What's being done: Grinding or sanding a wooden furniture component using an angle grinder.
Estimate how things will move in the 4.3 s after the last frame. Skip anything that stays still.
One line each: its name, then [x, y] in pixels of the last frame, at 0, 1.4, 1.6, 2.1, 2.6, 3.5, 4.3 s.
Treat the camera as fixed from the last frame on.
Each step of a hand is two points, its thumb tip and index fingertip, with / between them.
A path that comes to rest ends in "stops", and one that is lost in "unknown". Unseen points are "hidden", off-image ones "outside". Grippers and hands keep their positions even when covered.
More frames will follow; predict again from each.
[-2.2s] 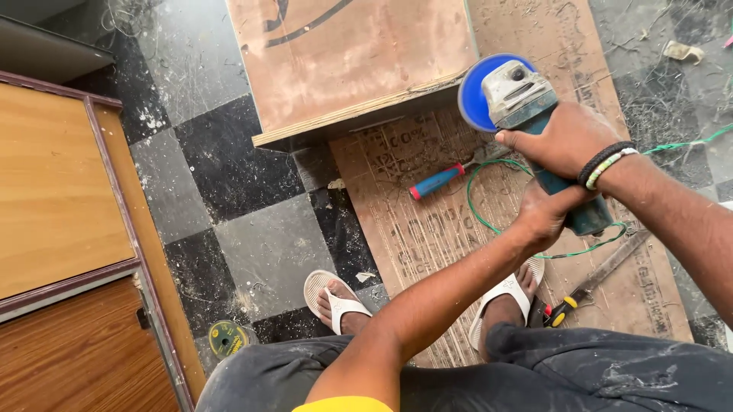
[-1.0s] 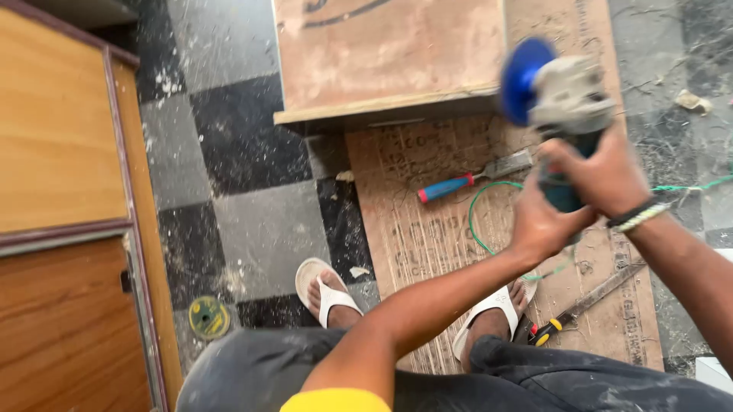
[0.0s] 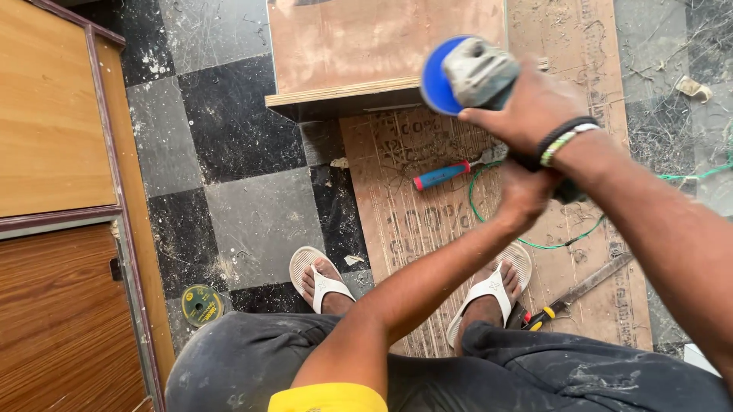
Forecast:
angle grinder with blue disc: [499, 101] [567, 117] [602, 113] [624, 102] [648, 114] [646, 113] [613, 111]
left hand: [572, 159]/[555, 142] [617, 182]/[609, 158] [645, 178]/[643, 162] [667, 173]/[663, 151] [679, 183]/[675, 165] [677, 177]/[674, 157] [654, 176]/[652, 159]
right hand: [467, 119]/[532, 72] [528, 127]/[606, 91] [562, 114]/[650, 86] [586, 101]/[674, 72] [606, 105]/[677, 92] [604, 102]/[687, 84] [576, 108]/[659, 80]

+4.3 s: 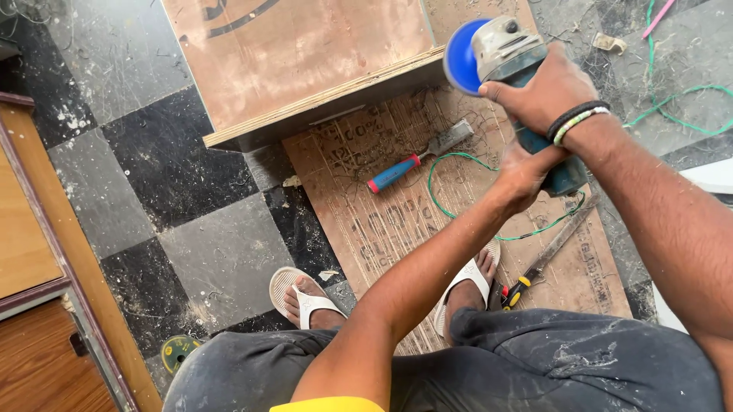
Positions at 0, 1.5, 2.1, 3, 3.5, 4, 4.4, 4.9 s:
angle grinder with blue disc: [521, 92] [517, 78] [404, 108] [538, 86] [410, 101] [521, 91] [499, 61] [414, 96]
left hand: [570, 146]/[566, 129] [569, 140]/[558, 116] [474, 149]/[468, 135] [580, 148]/[571, 132] [486, 149]/[479, 131] [561, 148]/[553, 131] [533, 142]/[491, 126] [486, 153]/[455, 127]
right hand: [486, 96]/[553, 56] [482, 85]/[544, 46] [376, 132]/[422, 81] [504, 90]/[569, 55] [397, 124]/[440, 76] [488, 97]/[549, 61] [482, 92]/[529, 59] [388, 111]/[413, 60]

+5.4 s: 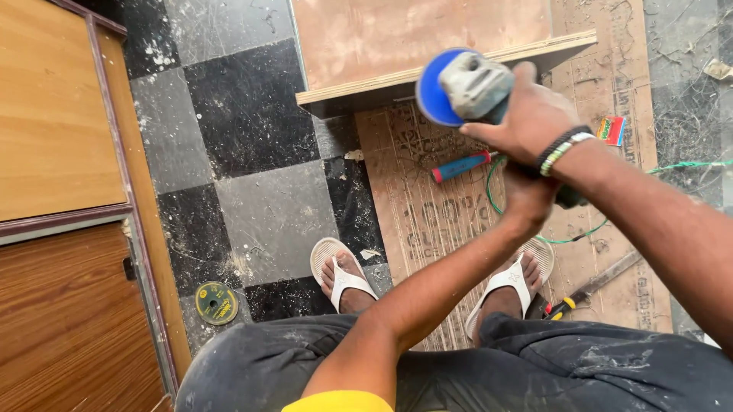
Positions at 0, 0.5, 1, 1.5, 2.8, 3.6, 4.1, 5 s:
angle grinder with blue disc: [493, 109] [554, 105] [464, 104] [467, 100] [630, 97] [638, 157] [623, 145] [603, 156]
left hand: [566, 156]/[556, 151] [613, 166]/[599, 149] [537, 143]/[531, 139] [549, 142]/[536, 135] [668, 174]/[658, 147] [635, 224]/[603, 188] [589, 195]/[572, 161] [570, 206]/[548, 188]
right hand: [467, 133]/[521, 84] [519, 115]/[586, 72] [438, 129]/[490, 74] [443, 125]/[499, 71] [604, 102]/[681, 77] [657, 161]/[621, 163] [605, 195]/[601, 197] [553, 62]/[573, 33]

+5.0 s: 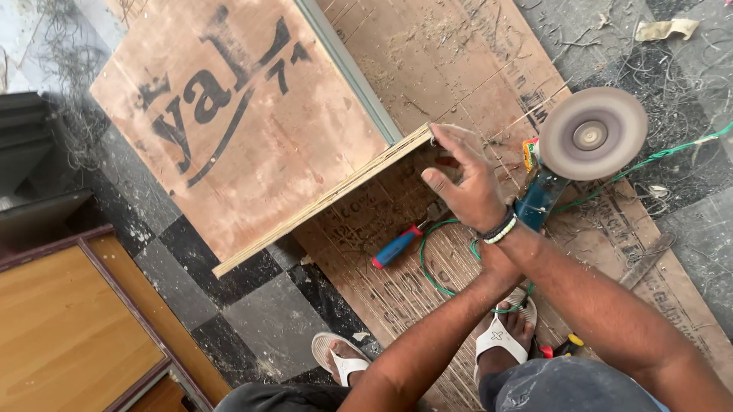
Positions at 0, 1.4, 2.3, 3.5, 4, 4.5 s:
angle grinder with blue disc: [561, 169] [511, 250] stops
left hand: [540, 237]/[514, 218] [245, 240]/[234, 262] [227, 253]/[232, 259] [223, 259]/[228, 261] [229, 262]/[216, 259] [214, 250]/[206, 255]
right hand: [426, 168]/[437, 128] [500, 40]/[507, 41] [515, 38]/[528, 39] [447, 126]/[462, 120] [463, 113]/[480, 107] [454, 122]/[468, 104]

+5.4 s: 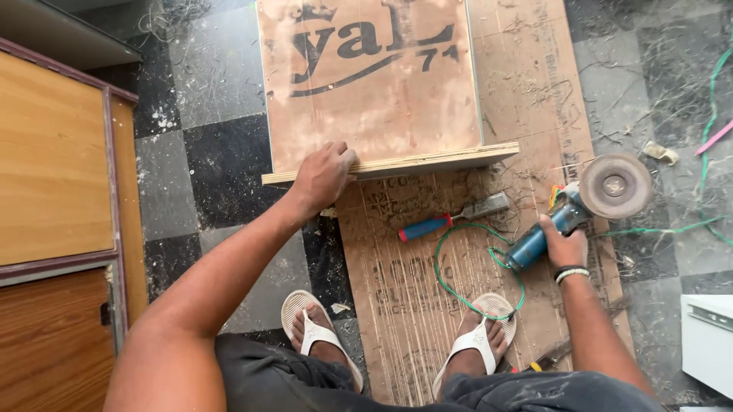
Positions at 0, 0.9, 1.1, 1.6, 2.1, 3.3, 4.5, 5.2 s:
angle grinder with blue disc: [576, 212] [613, 231] [599, 218] [594, 198] [465, 118] [458, 103] [444, 94] [427, 103]
left hand: [353, 172]/[349, 163] [569, 329]/[573, 291] [563, 318]/[568, 304] [570, 308]/[568, 268] [566, 157]/[558, 152] [549, 151]/[546, 154] [531, 149]/[529, 151] [518, 155]/[515, 160]
right hand: [544, 219]/[559, 232] [629, 251]/[588, 240] [645, 239]/[583, 226] [618, 225]/[572, 198] [453, 152]/[482, 115] [441, 132]/[470, 102] [429, 125]/[457, 92] [411, 136]/[440, 108]

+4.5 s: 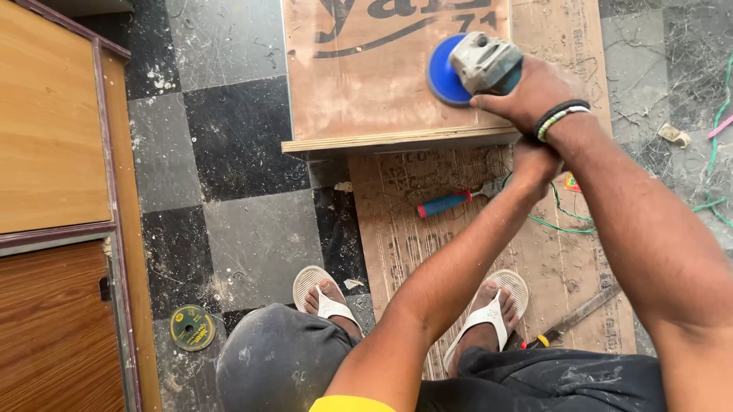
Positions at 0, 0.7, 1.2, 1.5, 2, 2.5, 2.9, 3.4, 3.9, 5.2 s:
angle grinder with blue disc: [487, 73] [469, 82] [454, 111] [466, 108] [462, 129] [445, 100] [451, 86] [436, 43] outside [453, 39]
left hand: [564, 137]/[560, 139] [552, 143]/[546, 147] [552, 155]/[549, 154] [563, 157]/[559, 162] [563, 168]/[562, 170] [540, 139]/[541, 140] [540, 131]/[543, 129] [527, 87]/[527, 85] [511, 38]/[509, 40] [541, 63]/[538, 72]
right hand: [474, 106]/[504, 72] [454, 118]/[484, 89] [447, 144]/[472, 108] [456, 141]/[492, 108] [455, 160]/[481, 123] [440, 138]/[465, 100] [444, 117]/[467, 88] [423, 72]/[450, 45] [409, 7]/outside [438, 69]/[461, 41]

